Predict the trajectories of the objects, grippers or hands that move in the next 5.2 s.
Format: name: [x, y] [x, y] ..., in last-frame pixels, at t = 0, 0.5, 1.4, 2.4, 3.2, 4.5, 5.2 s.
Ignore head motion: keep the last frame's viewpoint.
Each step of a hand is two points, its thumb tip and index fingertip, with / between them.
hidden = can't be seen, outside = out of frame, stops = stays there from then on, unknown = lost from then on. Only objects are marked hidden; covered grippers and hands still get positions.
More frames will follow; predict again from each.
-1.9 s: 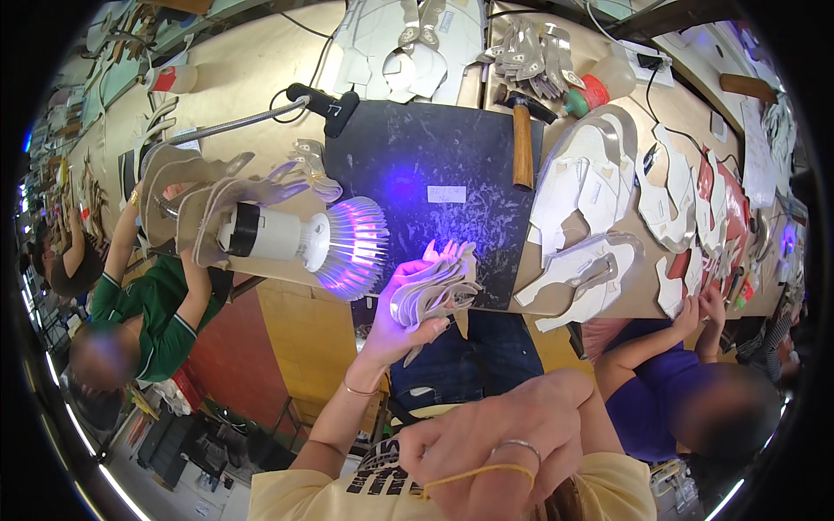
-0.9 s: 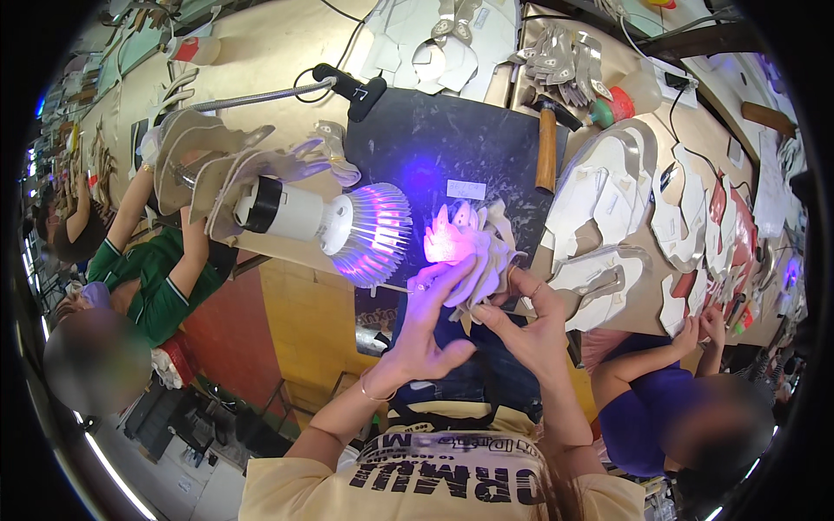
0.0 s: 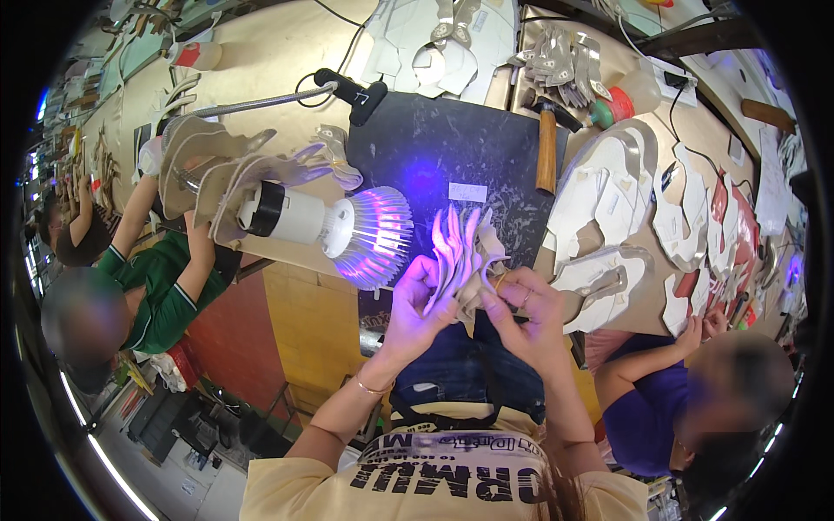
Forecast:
bundle of beige shoe strap pieces: [464, 260] [457, 253] [481, 265] [494, 273] [475, 287] [462, 287] [483, 307]
left hand: [460, 300]/[441, 280] [464, 290]/[437, 228] [464, 281]/[452, 237] [501, 303]/[470, 239] [470, 312]/[436, 220] [465, 295]/[469, 283] [493, 314]/[484, 306]
right hand: [481, 298]/[485, 285] [479, 288]/[478, 274] [492, 317]/[492, 280] [505, 312]/[515, 259] [488, 325]/[481, 275] [479, 305]/[483, 264] [498, 333]/[511, 287]

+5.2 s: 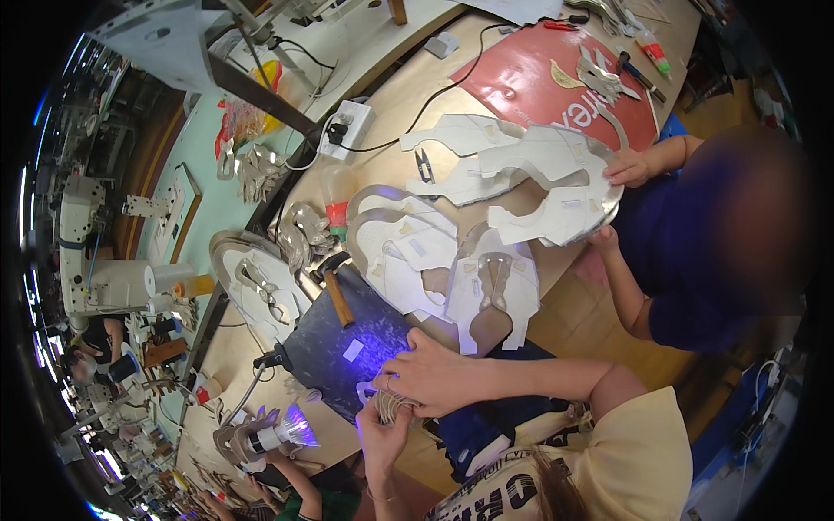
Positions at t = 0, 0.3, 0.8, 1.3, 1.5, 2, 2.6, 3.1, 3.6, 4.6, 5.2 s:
bundle of beige shoe strap pieces: [388, 405] [393, 407] [380, 412] [416, 443] [423, 457] [439, 461] [375, 427] [392, 440] [424, 473] [401, 452] [422, 470]
yellow rubber band: hidden hidden hidden [388, 383] [393, 378] [354, 405] hidden hidden hidden hidden hidden
left hand: [406, 400]/[403, 399] [400, 417]/[394, 401] [373, 416]/[373, 402] [405, 474]/[402, 460] [426, 482]/[423, 462] [449, 478]/[444, 460] [401, 425]/[384, 422] [370, 433]/[378, 422] [398, 489]/[410, 482] [409, 459]/[409, 437] [410, 457]/[419, 451]
right hand: [413, 409]/[384, 384] [417, 423]/[384, 398] [411, 424]/[385, 378] [407, 422]/[351, 364] [399, 394]/[359, 359] [340, 421]/[333, 398] [407, 421]/[402, 412] [396, 437]/[379, 373] [398, 430]/[326, 358] [421, 446]/[390, 443] [428, 484]/[396, 463]

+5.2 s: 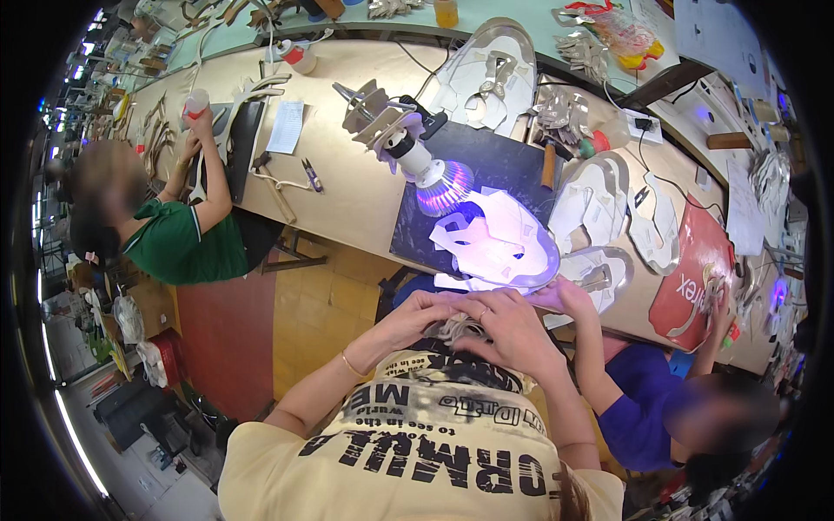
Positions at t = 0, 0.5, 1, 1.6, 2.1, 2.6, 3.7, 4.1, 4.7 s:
bundle of beige shoe strap pieces: [457, 328] [434, 313] [421, 282] [452, 238] [448, 238] [447, 244] [449, 238] [445, 233] [450, 231]
single beige shoe strap piece: hidden hidden [500, 183] [512, 241] [504, 223] [496, 228] [483, 231] [453, 229] hidden
left hand: [454, 307]/[466, 311] [432, 318]/[429, 295] [416, 274]/[418, 265] [457, 220]/[458, 213] [461, 212]/[452, 206] [461, 220]/[446, 200] [458, 210]/[441, 193] [451, 203]/[455, 208] [446, 220]/[449, 216]
right hand: [458, 345]/[455, 302] [455, 228]/[464, 209] [505, 201]/[507, 195] [534, 223]/[524, 217] [519, 229]/[520, 209] [506, 234]/[512, 224] [491, 236]/[497, 230] [455, 228]/[453, 229] [453, 215]/[460, 219]

